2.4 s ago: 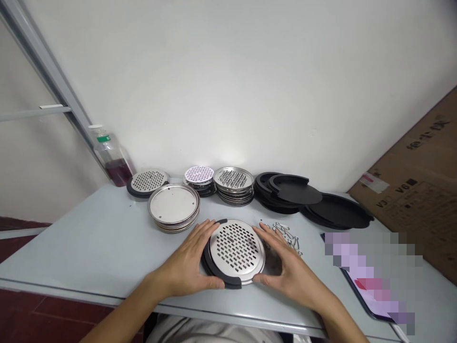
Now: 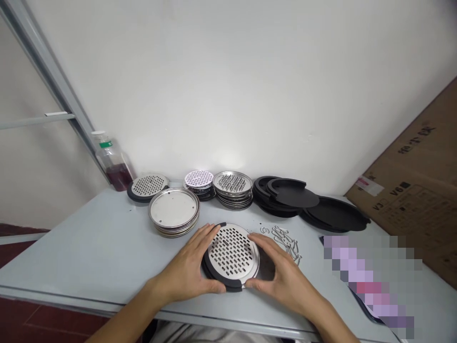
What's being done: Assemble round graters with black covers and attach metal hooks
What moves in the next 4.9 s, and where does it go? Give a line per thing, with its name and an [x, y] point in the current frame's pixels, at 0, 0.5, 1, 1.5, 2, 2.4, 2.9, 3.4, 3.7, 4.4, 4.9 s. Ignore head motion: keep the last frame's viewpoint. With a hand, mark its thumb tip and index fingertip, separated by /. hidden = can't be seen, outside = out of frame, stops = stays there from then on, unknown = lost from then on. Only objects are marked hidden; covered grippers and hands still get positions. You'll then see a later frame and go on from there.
round grater with black cover: [231, 256] [231, 256] [232, 251] [236, 235] [234, 254] [231, 263] stops
small metal ring: hidden hidden hidden hidden hidden hidden hidden hidden [265, 244] [267, 243] [238, 230]
left hand: [223, 291]/[218, 227] [221, 293]/[227, 244] [220, 280]/[221, 240] [213, 243]/[215, 225] [211, 243]/[214, 226] [215, 286]/[214, 233] [218, 288]/[218, 234] [231, 230]/[233, 225] [230, 238]/[234, 229] [230, 232]/[233, 226] [236, 234]/[239, 224]
right hand: [248, 280]/[249, 237] [250, 287]/[246, 240] [256, 259]/[250, 237] [255, 228]/[252, 215] [252, 238]/[248, 222] [247, 240]/[236, 231] [250, 240]/[240, 230] [275, 237]/[266, 234] [270, 245]/[269, 246] [263, 238]/[268, 244] [239, 228]/[242, 232]

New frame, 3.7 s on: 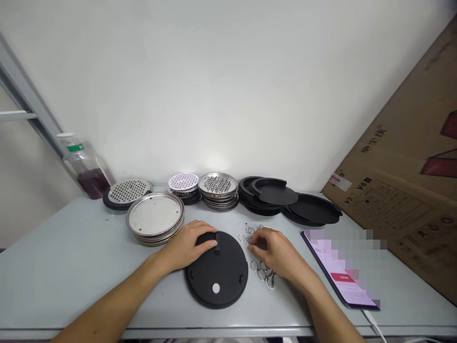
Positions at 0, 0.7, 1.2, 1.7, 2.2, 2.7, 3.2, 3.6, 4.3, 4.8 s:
small metal ring: [251, 245] [252, 244] [223, 233] [224, 236] hidden hidden hidden hidden hidden hidden
small metal hook: hidden hidden hidden hidden hidden hidden [248, 245] [249, 234] [224, 229] [224, 233]
left hand: [216, 242]/[219, 232] [215, 235]/[218, 229] [221, 237]/[224, 227] [220, 236]/[223, 238] [215, 230]/[220, 232] [213, 230]/[220, 233] [213, 231]/[220, 234] [212, 230]/[220, 233] [219, 234]/[223, 230] [214, 236]/[225, 233]
right hand: [255, 245]/[255, 247] [248, 239]/[253, 245] [224, 231]/[227, 235] [226, 235]/[227, 238] [248, 238]/[247, 239] [244, 239]/[243, 237] [256, 249]/[255, 253] [251, 237]/[251, 240] [225, 237]/[226, 239] [222, 236]/[224, 240]

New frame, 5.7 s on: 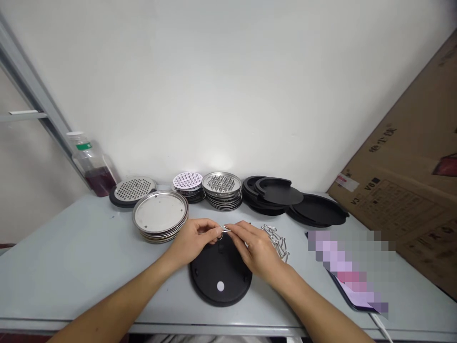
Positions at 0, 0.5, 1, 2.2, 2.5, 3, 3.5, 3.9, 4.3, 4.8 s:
small metal ring: [221, 234] [220, 236] [222, 230] [218, 228] [219, 230] [218, 234] [241, 256] stops
small metal hook: [226, 229] [225, 232] [234, 221] [231, 223] [230, 223] [230, 225] [229, 227] [237, 219] stops
left hand: [223, 229]/[224, 236] [224, 230]/[223, 240] [223, 233]/[225, 221] [220, 230]/[222, 223] [220, 230]/[222, 227] [221, 232]/[220, 237] [223, 236]/[224, 238] [234, 252]/[238, 245] [243, 260]/[244, 253] [242, 258]/[241, 250]
right hand: [232, 235]/[220, 228] [231, 236]/[223, 240] [238, 225]/[230, 225] [236, 228]/[227, 224] [236, 228]/[227, 224] [236, 228]/[227, 226] [234, 230]/[227, 233] [242, 221]/[234, 222] stops

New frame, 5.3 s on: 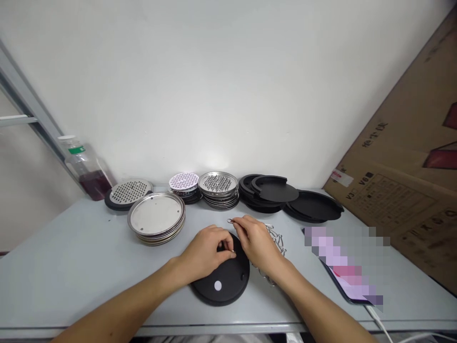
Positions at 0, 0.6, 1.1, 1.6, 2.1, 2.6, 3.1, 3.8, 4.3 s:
small metal ring: [234, 252] [215, 235] [215, 231] [213, 228] [216, 231] [211, 239] [216, 234] [219, 234] [219, 236]
small metal hook: [231, 221] [225, 226] [226, 225] [225, 225] [223, 229] [226, 227] [223, 229] [223, 233] [223, 234]
left hand: [234, 254]/[231, 252] [218, 231]/[219, 229] [217, 227]/[218, 223] [215, 228]/[217, 229] [218, 233]/[222, 230] [215, 237]/[215, 237] [218, 233]/[220, 235] stops
right hand: [237, 224]/[229, 224] [231, 229]/[223, 230] [232, 229]/[223, 228] [231, 229]/[223, 229] [229, 231]/[224, 238] [231, 230]/[224, 234] [229, 231]/[223, 236] [226, 234]/[221, 246] [224, 236]/[224, 254]

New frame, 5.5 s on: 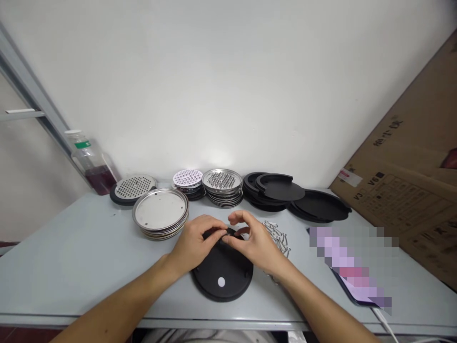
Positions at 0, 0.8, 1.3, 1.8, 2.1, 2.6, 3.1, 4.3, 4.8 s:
left hand: [224, 230]/[228, 230] [216, 225]/[223, 223] [215, 225]/[221, 224] [215, 227]/[223, 227] [215, 228]/[220, 230] [215, 229]/[221, 232] [216, 229]/[222, 232] [217, 228]/[224, 229] [212, 235]/[229, 230]
right hand: [225, 238]/[227, 222] [231, 227]/[222, 226] [230, 229]/[220, 226] [231, 230]/[221, 230] [231, 231]/[220, 230] [231, 231]/[224, 235] [231, 232]/[228, 240] [230, 230]/[223, 229] [235, 224]/[231, 226]

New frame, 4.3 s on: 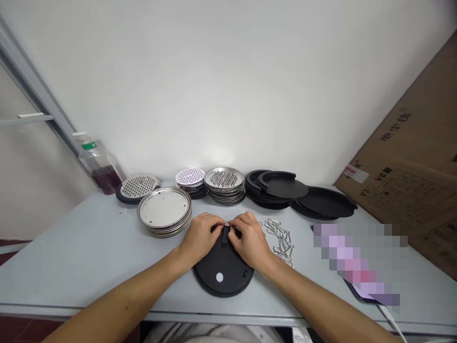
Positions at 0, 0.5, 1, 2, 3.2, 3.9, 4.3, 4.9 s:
left hand: [219, 226]/[226, 226] [214, 232]/[232, 227] [217, 235]/[228, 233] [217, 224]/[223, 223] [217, 227]/[222, 228] [215, 227]/[222, 229] [215, 230]/[221, 231] [213, 230]/[219, 234]
right hand: [233, 227]/[225, 227] [237, 222]/[234, 224] [236, 221]/[233, 225] [232, 230]/[224, 228] [232, 232]/[221, 233] [232, 232]/[220, 232] [233, 233]/[220, 233] [232, 234]/[222, 237]

